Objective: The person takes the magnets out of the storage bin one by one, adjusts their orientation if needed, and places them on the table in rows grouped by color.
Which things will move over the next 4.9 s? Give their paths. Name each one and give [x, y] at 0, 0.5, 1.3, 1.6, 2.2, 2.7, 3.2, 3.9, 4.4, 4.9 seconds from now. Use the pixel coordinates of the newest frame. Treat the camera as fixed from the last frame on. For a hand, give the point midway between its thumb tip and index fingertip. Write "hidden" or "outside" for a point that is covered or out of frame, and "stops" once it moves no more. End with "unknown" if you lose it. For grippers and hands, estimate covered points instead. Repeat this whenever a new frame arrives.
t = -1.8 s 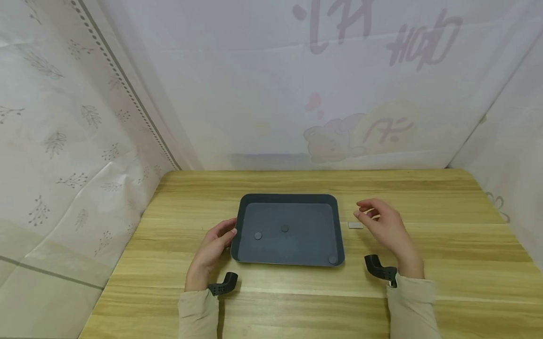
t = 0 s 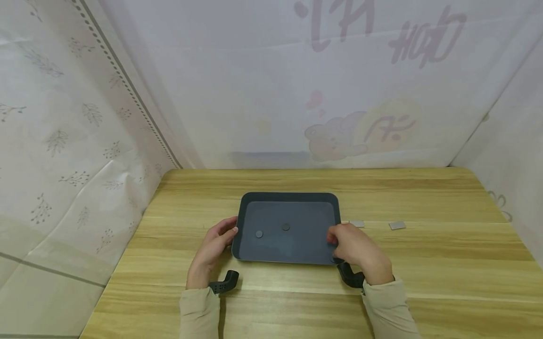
right hand: [326, 252] [328, 253] [326, 261] [326, 261] [326, 261] [323, 249] [325, 230] stops

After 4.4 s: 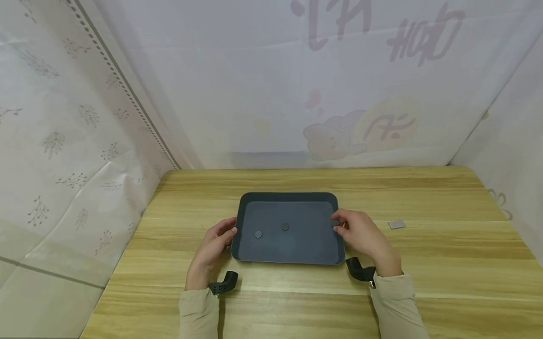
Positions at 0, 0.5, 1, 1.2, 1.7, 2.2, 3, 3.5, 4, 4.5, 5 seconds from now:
round dark gray magnet: [336, 222] [335, 225] [334, 226] [334, 226] [334, 227] [335, 228] [354, 221] [373, 220] [367, 229] [362, 236] [357, 236]
right hand: [327, 226] [326, 228] [325, 230] [325, 230] [325, 230] [326, 231] [345, 225] [365, 223] [359, 233] [355, 240] [350, 240]

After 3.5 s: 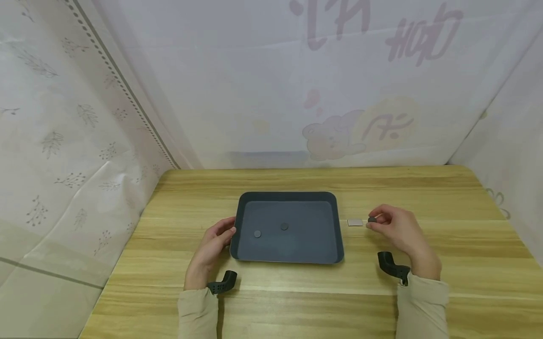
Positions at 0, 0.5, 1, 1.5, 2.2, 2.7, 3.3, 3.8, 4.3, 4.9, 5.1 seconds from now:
round dark gray magnet: [372, 219] [366, 228] [361, 236] [356, 235] stops
right hand: [364, 223] [358, 233] [354, 240] [349, 239] [349, 240] [350, 227] [299, 222] [277, 229] [275, 233] [279, 235] [279, 236]

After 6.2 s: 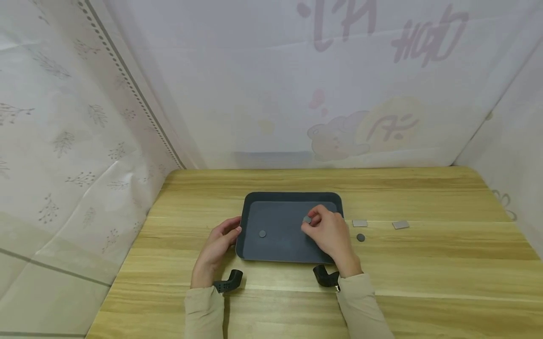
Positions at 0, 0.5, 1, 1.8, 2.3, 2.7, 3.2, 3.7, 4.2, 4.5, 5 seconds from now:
round dark gray magnet: [307, 220] [333, 221] [354, 221] [376, 227] [375, 236] stops
right hand: [300, 223] [327, 223] [349, 224] [372, 230] [369, 240] [368, 239] [368, 237] [368, 237] [366, 231] [346, 227] [322, 231]

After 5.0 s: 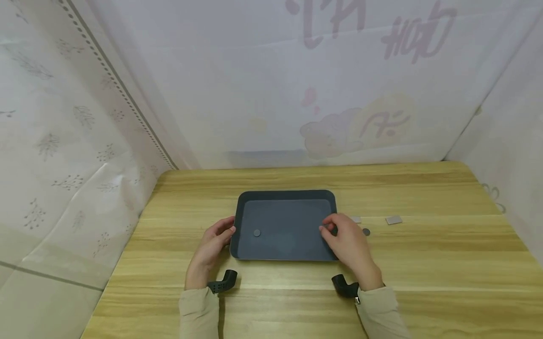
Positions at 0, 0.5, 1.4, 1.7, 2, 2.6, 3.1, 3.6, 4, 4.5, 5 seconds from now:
right hand: [315, 229] [268, 237] [244, 238] [246, 238] [250, 240] stops

